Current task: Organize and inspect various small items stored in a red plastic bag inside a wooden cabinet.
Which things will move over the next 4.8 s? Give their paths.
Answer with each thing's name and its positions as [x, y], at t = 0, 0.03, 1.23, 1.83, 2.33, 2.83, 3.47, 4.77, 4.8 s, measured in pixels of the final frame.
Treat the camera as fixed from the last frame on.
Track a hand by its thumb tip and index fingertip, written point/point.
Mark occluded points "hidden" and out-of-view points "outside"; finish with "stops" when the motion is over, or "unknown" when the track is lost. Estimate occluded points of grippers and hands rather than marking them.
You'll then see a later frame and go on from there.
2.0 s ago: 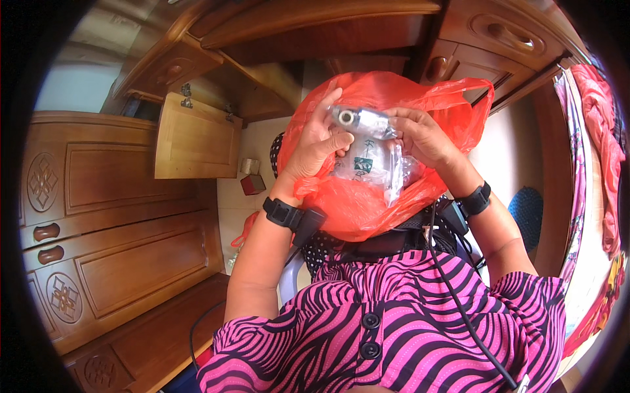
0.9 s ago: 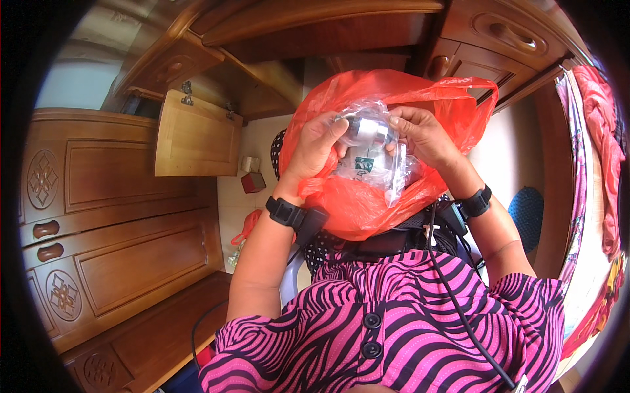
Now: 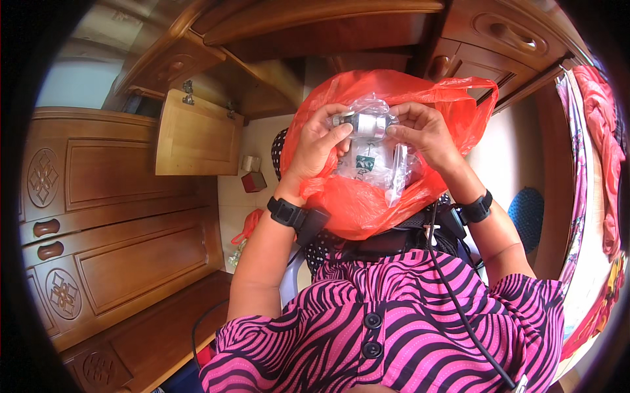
small clear zip bag: [369, 120] [369, 120] [367, 114] [371, 117] [374, 127] [368, 120] [361, 127] stops
chrome faucet adapter: [365, 125] [365, 125] [369, 115] [375, 119] [382, 131] [377, 122] hidden hidden hidden
left hand: [348, 125]/[350, 112] [348, 125]/[349, 111] [350, 127]/[351, 131] [351, 123]/[354, 130] [357, 129]/[364, 129] [358, 126]/[362, 131] [362, 128]/[359, 130] [359, 130]/[361, 135] [360, 130]/[362, 136]
right hand: [392, 130]/[389, 116] [391, 130]/[389, 116] [393, 126]/[396, 125] [404, 122]/[406, 118] [368, 107]/[359, 87] [355, 104]/[358, 104] [350, 124]/[365, 116] [359, 127]/[366, 122] [360, 128]/[367, 122]

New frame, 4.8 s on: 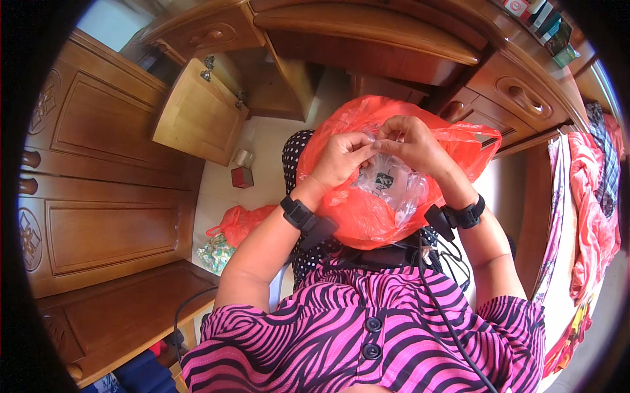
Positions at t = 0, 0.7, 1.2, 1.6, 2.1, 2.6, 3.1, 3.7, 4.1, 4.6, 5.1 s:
small clear zip bag: [380, 150] [390, 147] [382, 145] [395, 148] [386, 142] [392, 145] [406, 138] [400, 126] [398, 125] [386, 138] [386, 138]
chrome faucet adapter: hidden [401, 148] [399, 148] [397, 148] [391, 141] [387, 149] [367, 142] [364, 155] [363, 162] [360, 172] [362, 170]
left hand: [378, 148]/[377, 154] [368, 138]/[369, 138] [370, 146]/[378, 130] [374, 154]/[375, 145] [373, 150]/[370, 124] [374, 158]/[372, 140] [353, 130]/[362, 129] [378, 151]/[387, 147] [375, 150]/[383, 149] [374, 152]/[381, 144] [371, 148]/[378, 145]
right hand: [379, 146]/[385, 143] [403, 129]/[405, 133] [384, 138]/[386, 135] [413, 138]/[417, 122] [411, 160]/[410, 144] [415, 152]/[411, 146] [431, 140]/[430, 135] [418, 138]/[415, 127] [418, 131]/[419, 108] [400, 147]/[397, 123] [398, 145]/[393, 127]

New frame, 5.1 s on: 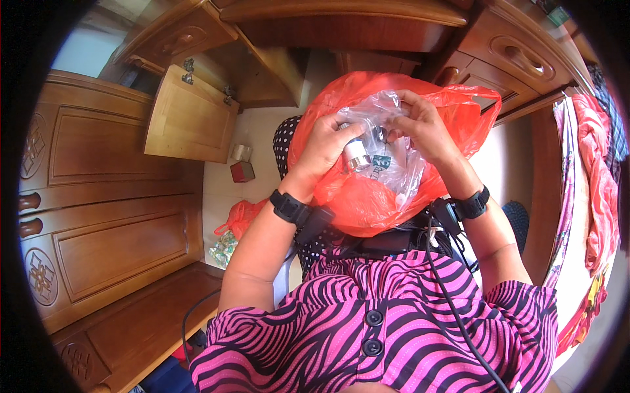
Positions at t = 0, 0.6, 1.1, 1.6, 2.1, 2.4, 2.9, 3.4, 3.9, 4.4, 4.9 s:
small clear zip bag: [376, 115] [368, 120] [370, 124] [371, 125] [371, 124] [371, 126] [370, 118] [373, 120] [367, 118] [360, 114] [361, 113]
black rubber washer: [379, 134] [379, 132] [378, 131] [380, 133] [382, 134] [385, 132] [407, 132] [411, 135] [414, 138] [417, 140] [419, 141]
small white threaded ring: hidden hidden hidden hidden hidden hidden hidden hidden [384, 118] [401, 123] [404, 123]
left hand: [361, 127]/[369, 123] [364, 127]/[372, 124] [371, 131]/[376, 127] [374, 138]/[376, 135] [369, 136]/[371, 137] [367, 133]/[371, 133] [366, 134]/[371, 129] [367, 133]/[371, 132] [364, 131]/[371, 132] [352, 125]/[362, 125] [347, 126]/[358, 118]
right hand: [390, 121]/[383, 102] [376, 136]/[370, 116] [392, 128]/[384, 112] [393, 130]/[385, 121] [394, 138]/[386, 124] [396, 139]/[394, 124] [400, 115]/[391, 115] [386, 140]/[383, 128] [385, 120]/[382, 121] [404, 125]/[398, 127] [407, 123]/[401, 124]

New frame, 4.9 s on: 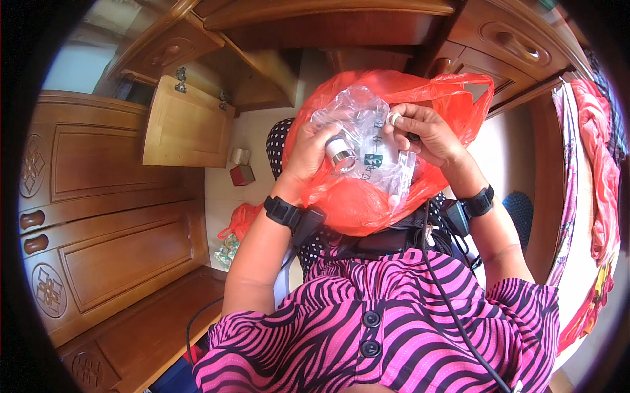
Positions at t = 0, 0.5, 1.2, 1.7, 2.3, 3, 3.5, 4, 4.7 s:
small clear zip bag: [351, 111] [353, 113] [357, 112] [352, 112] [345, 116] [356, 114] [361, 103] [365, 117] [372, 109]
chrome faucet adapter: [340, 151] [341, 154] [347, 150] [353, 154] [358, 153] [358, 152] [349, 153] [354, 159] [351, 147]
black rubber washer: [412, 137] [415, 136] hidden hidden [365, 107] [371, 107] [375, 107] stops
left hand: [337, 125]/[349, 116] [338, 128]/[350, 120] [344, 124]/[354, 132] [349, 123]/[357, 117] [354, 125]/[362, 118] [356, 124]/[366, 112] [346, 122]/[344, 98] [353, 127]/[354, 104] [346, 123]/[354, 121]
right hand: [398, 118]/[392, 120] [400, 117]/[393, 116] [394, 117]/[388, 116] [365, 129]/[360, 119] [355, 124]/[346, 108] [368, 113]/[363, 91] [389, 107]/[383, 101] [379, 127]/[373, 109] [366, 165]/[350, 134]

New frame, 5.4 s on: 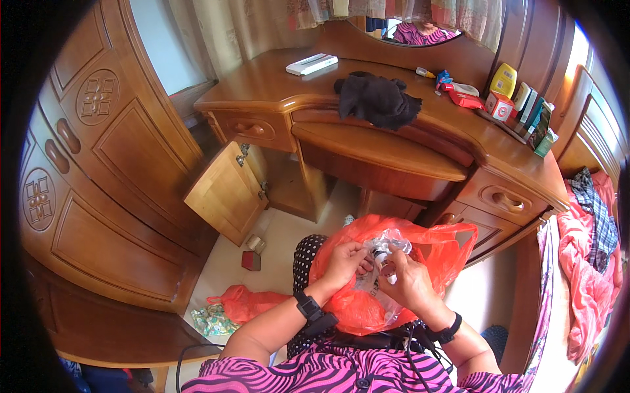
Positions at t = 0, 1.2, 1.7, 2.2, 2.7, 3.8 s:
small clear zip bag: [388, 246] [383, 244] [382, 252] [387, 254] [393, 255] [388, 259]
chrome faucet adapter: [386, 267] [383, 258] [385, 254] [389, 256] [396, 256] hidden
left hand: [365, 250]/[370, 250] [370, 260]/[377, 242] [372, 262]/[378, 249] [373, 258]/[377, 251] [378, 252]/[383, 248] [379, 260]/[381, 257]
right hand: [383, 277]/[390, 258] [388, 271]/[388, 250] [399, 257]/[398, 245] [403, 258]/[400, 245] [413, 252]/[411, 247] [392, 264]/[394, 259]

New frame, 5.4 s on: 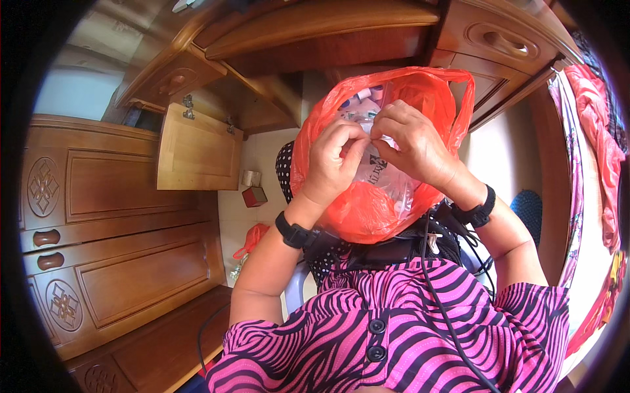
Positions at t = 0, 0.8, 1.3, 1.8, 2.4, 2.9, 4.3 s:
red plastic bag: [380, 155] [380, 155] [382, 155] [375, 164] [381, 154] [399, 167] [448, 163]
small clear zip bag: [374, 136] [383, 129] [401, 115] hidden hidden hidden hidden
translucent bag with green print: [377, 165] [377, 165] [377, 165] [377, 165] [377, 165] [372, 161] [318, 182]
left hand: [365, 143]/[363, 139] [366, 131]/[367, 127] [332, 158]/[303, 119] [313, 170]/[301, 147] [270, 144]/[248, 123] [365, 144]/[360, 115] [280, 181]/[280, 176]
right hand: [380, 142]/[381, 136] [386, 137]/[375, 110] [420, 107]/[417, 91] [436, 106]/[450, 77] [458, 53]/[439, 53] [564, 55]/[511, 19] unknown

